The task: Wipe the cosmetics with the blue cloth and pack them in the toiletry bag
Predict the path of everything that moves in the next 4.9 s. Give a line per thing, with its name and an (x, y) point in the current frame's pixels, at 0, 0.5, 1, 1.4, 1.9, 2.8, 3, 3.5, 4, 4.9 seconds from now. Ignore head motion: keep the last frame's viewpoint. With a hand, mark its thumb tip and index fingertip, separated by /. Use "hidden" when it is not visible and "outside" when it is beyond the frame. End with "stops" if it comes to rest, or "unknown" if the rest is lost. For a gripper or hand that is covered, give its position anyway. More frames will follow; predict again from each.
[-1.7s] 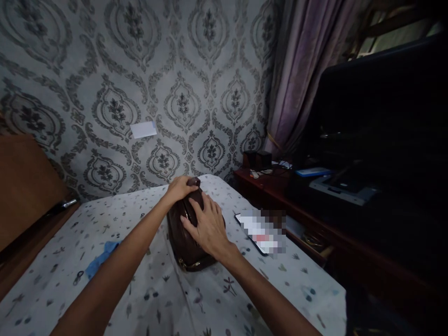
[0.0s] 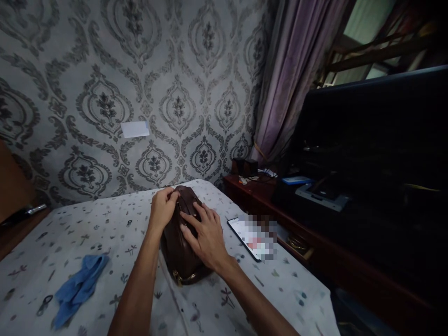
left hand: (177, 192)/(179, 199) (190, 194)/(188, 197) (191, 191)/(188, 196) (194, 194)/(193, 199) (191, 190)/(188, 195) (184, 199)/(176, 209) (184, 199)/(182, 205) (200, 197)/(199, 198) (209, 202)/(203, 208) (182, 205)/(181, 212)
right hand: (183, 225)/(181, 214) (194, 229)/(194, 213) (194, 229)/(193, 214) (193, 229)/(193, 215) (194, 230)/(195, 214) (184, 234)/(185, 221) (192, 233)/(197, 213) (203, 235)/(207, 215) (203, 234)/(208, 213) (194, 241)/(196, 221)

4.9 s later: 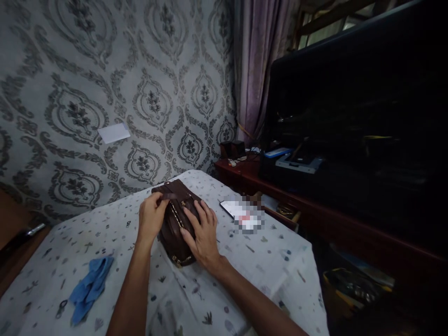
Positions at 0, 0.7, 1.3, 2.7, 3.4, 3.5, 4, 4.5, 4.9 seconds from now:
brown leather toiletry bag: (177, 222) (182, 222) (184, 221) (181, 221) (182, 219) (181, 219) (180, 217) (182, 213) (182, 214)
left hand: (168, 197)/(169, 204) (189, 198)/(191, 189) (192, 193)/(190, 199) (177, 206)/(168, 216) (178, 215)/(176, 214) (183, 223)/(183, 224) (191, 245)/(202, 232) stops
right hand: (184, 227)/(183, 209) (198, 222)/(209, 204) (196, 223)/(208, 204) (187, 230)/(206, 204) (187, 232)/(205, 204) (188, 232)/(206, 204) (200, 213)/(196, 201) (200, 195)/(197, 198) (202, 195)/(203, 201)

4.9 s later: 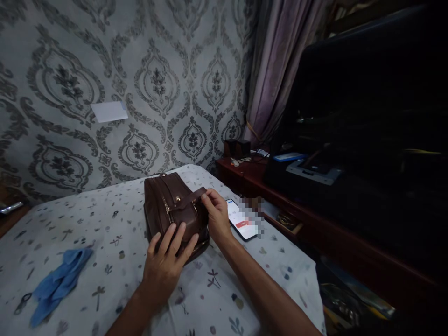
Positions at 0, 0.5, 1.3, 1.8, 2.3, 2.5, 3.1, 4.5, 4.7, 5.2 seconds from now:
brown leather toiletry bag: (174, 212) (169, 213) (167, 214) (172, 213) (172, 214) (172, 213) (166, 216) (169, 217) (168, 216) (171, 213)
left hand: (181, 250)/(196, 236) (182, 250)/(195, 238) (183, 251)/(195, 237) (182, 250)/(195, 236) (182, 251)/(196, 236) (181, 251)/(196, 236) (179, 257)/(190, 244) (179, 262)/(188, 244) (183, 262)/(190, 242) (181, 258)/(192, 241)
right hand: (200, 193)/(201, 200) (179, 210)/(173, 207) (171, 211)/(169, 212) (194, 210)/(194, 205) (198, 202)/(195, 209) (197, 201)/(196, 201) (177, 224)/(171, 206) (183, 230)/(182, 218) (188, 231)/(182, 215) (205, 224)/(196, 211)

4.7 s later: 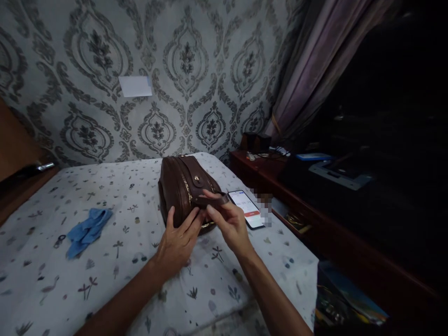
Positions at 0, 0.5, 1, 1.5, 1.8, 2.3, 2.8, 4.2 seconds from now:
right hand: (208, 206)/(202, 192) (222, 204)/(215, 191) (224, 188)/(211, 186) (222, 197)/(214, 194) (227, 205)/(219, 201) (199, 199)/(194, 196) (201, 217)/(196, 201) (218, 217)/(217, 224)

